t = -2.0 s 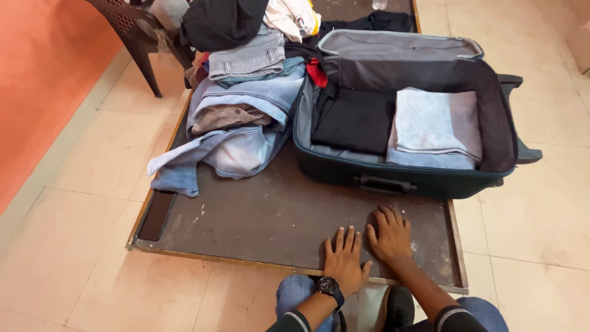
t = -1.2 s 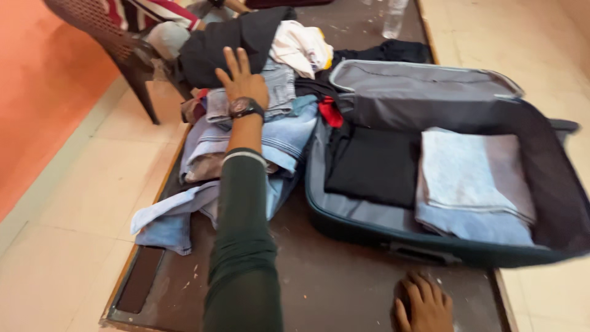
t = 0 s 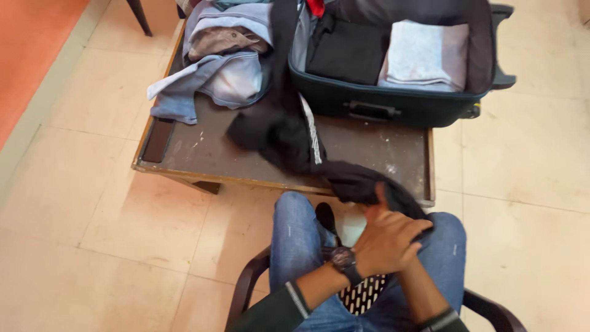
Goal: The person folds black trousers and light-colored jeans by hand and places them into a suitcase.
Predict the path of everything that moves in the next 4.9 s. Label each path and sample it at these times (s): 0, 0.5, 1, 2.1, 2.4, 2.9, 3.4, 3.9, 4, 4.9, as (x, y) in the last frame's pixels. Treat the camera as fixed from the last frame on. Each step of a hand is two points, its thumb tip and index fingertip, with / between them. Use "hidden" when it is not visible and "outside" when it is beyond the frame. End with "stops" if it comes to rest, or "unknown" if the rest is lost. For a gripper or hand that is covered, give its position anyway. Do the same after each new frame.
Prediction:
black trousers with white logo: (300, 152) (391, 178) (353, 172) outside (574, 207) (366, 186) (363, 193) (365, 189) (365, 188) (372, 181)
left hand: (414, 243)/(422, 223) (341, 190)/(339, 177) (335, 124)/(327, 92) outside (461, 195)/(469, 163) (287, 171)/(288, 168) (294, 171)/(283, 170) (280, 171)/(276, 174) (282, 173)/(272, 174) (305, 125)/(299, 113)
right hand: (415, 220)/(412, 205) (567, 191)/(536, 168) (417, 207)/(446, 178) outside (462, 101)/(476, 67) (417, 170)/(422, 159) (454, 161)/(459, 147) (466, 206)/(465, 197) (465, 202)/(468, 195) (427, 193)/(437, 172)

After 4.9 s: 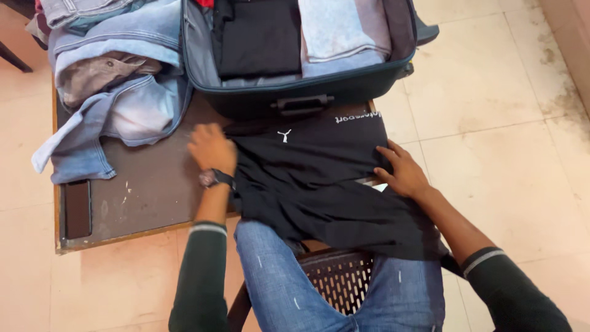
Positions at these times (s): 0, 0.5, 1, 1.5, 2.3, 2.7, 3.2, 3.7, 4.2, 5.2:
black trousers with white logo: (318, 183) (317, 194) (312, 195) (308, 175) (306, 166) (309, 165) (299, 181) (307, 183) (309, 179) (302, 182)
left hand: (229, 143)/(216, 133) (261, 237)/(248, 210) (212, 204)/(207, 197) (224, 197)/(205, 185) (245, 191)/(229, 182) (245, 199)/(230, 189) (157, 203)/(158, 199) (141, 212)/(150, 210) (134, 219)/(143, 219) (132, 226)/(139, 233)
right hand: (377, 170)/(379, 145) (403, 206)/(408, 192) (413, 225)/(418, 208) (420, 190)/(426, 168) (420, 187)/(421, 182) (428, 186)/(430, 172) (427, 218)/(430, 207) (432, 206)/(436, 196) (453, 208)/(442, 203) (444, 207)/(439, 210)

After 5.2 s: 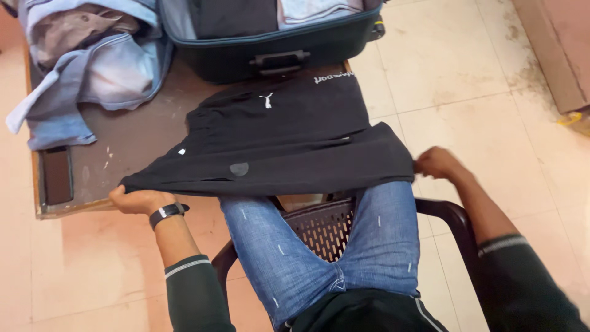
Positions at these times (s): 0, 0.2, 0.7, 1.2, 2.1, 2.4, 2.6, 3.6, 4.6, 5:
black trousers with white logo: (286, 143) (286, 142) (284, 145) (288, 149) (293, 122) (283, 122) (285, 122) (283, 119) (272, 119) (279, 121)
left hand: (119, 187)/(126, 195) (120, 187)/(127, 195) (119, 187)/(117, 182) (122, 177)/(122, 166) (171, 102)/(168, 107) (180, 97)/(165, 102) (219, 119)/(198, 106) (263, 134)/(244, 118) (294, 119)/(287, 96) (269, 106)/(249, 88)
right hand: (421, 166)/(417, 170) (459, 154)/(457, 153) (419, 165)/(418, 163) (441, 154)/(450, 141) (448, 53)/(455, 55) (406, 54)/(421, 33) (360, 106)/(375, 92) (360, 95)/(370, 79) (299, 115)/(300, 90) (317, 94)/(330, 71)

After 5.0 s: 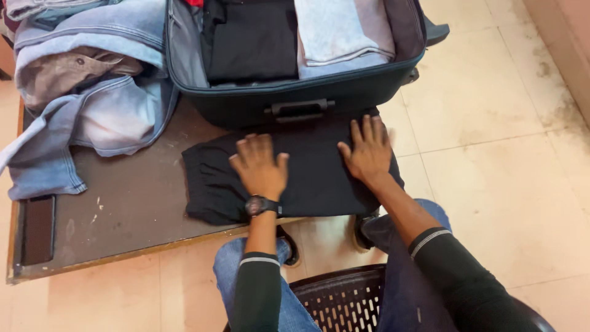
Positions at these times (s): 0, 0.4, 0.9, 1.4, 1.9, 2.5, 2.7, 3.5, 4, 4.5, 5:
left hand: (286, 157)/(266, 137) (319, 165)/(303, 144) (297, 170)/(278, 145) (325, 174)/(307, 145) (215, 178)/(174, 178) (210, 188)/(203, 186) (194, 190)/(196, 188) (229, 184)/(205, 178) (295, 177)/(275, 152) (298, 175)/(279, 144) (284, 165)/(258, 142)
right hand: (340, 145)/(355, 120) (315, 169)/(316, 141) (307, 176)/(304, 150) (313, 176)/(311, 148) (378, 140)/(393, 128) (328, 185)/(335, 158) (298, 192)/(300, 159) (293, 187)/(295, 155) (298, 173)/(302, 147) (299, 168)/(303, 143) (313, 160)/(322, 134)

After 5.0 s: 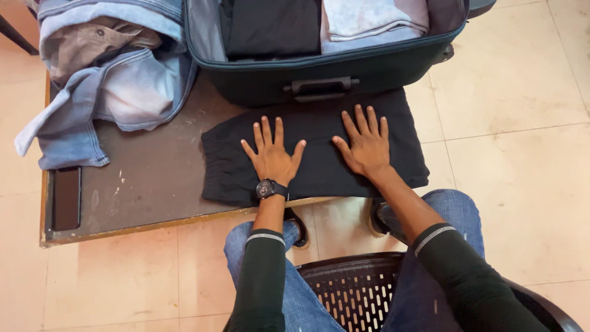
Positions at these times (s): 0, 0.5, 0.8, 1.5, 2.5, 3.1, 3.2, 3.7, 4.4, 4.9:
black trousers with white logo: (315, 150) (312, 145) (314, 156) (317, 152) (317, 147) (316, 148) (313, 148) (351, 143) stops
left hand: (303, 143)/(277, 119) (269, 133)/(242, 119) (306, 137)/(288, 114) (230, 170)/(184, 176) (210, 171)/(209, 164) (201, 171)/(191, 164) (202, 167)/(188, 159) (349, 174)/(345, 152) (309, 164)/(297, 167) (311, 163)/(295, 157)
right hand: (334, 139)/(345, 112) (349, 124)/(366, 98) (336, 132)/(341, 107) (351, 175)/(357, 149) (347, 175)/(353, 155) (346, 172)/(350, 154) (342, 175)/(347, 153) (369, 140)/(362, 138) (357, 144)/(375, 128) (366, 144)/(381, 129)

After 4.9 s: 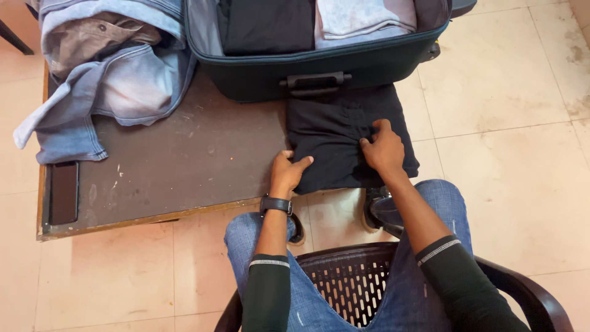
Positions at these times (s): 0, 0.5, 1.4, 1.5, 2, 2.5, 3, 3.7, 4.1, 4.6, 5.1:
black trousers with white logo: (348, 138) (329, 145) (324, 148) (325, 147) (337, 142) (360, 139) (352, 147) (356, 149) (345, 138) (345, 141) (347, 147)
left hand: (308, 158)/(293, 153) (244, 165)/(238, 159) (237, 156)/(212, 160) (235, 158)/(215, 163) (262, 133)/(254, 129) (408, 132)/(392, 126) (302, 156)/(292, 153) (312, 123)/(301, 125) (287, 121)/(281, 125) (283, 117)/(279, 123) (297, 123)/(284, 130)
right hand: (362, 140)/(375, 126) (316, 164)/(320, 139) (307, 175)/(304, 155) (300, 178)/(296, 160) (300, 181)/(293, 167) (329, 163)/(319, 154) (337, 161)/(327, 156) (364, 176)/(366, 157) (371, 157)/(388, 131) (326, 212)/(323, 206) (356, 128)/(360, 112)

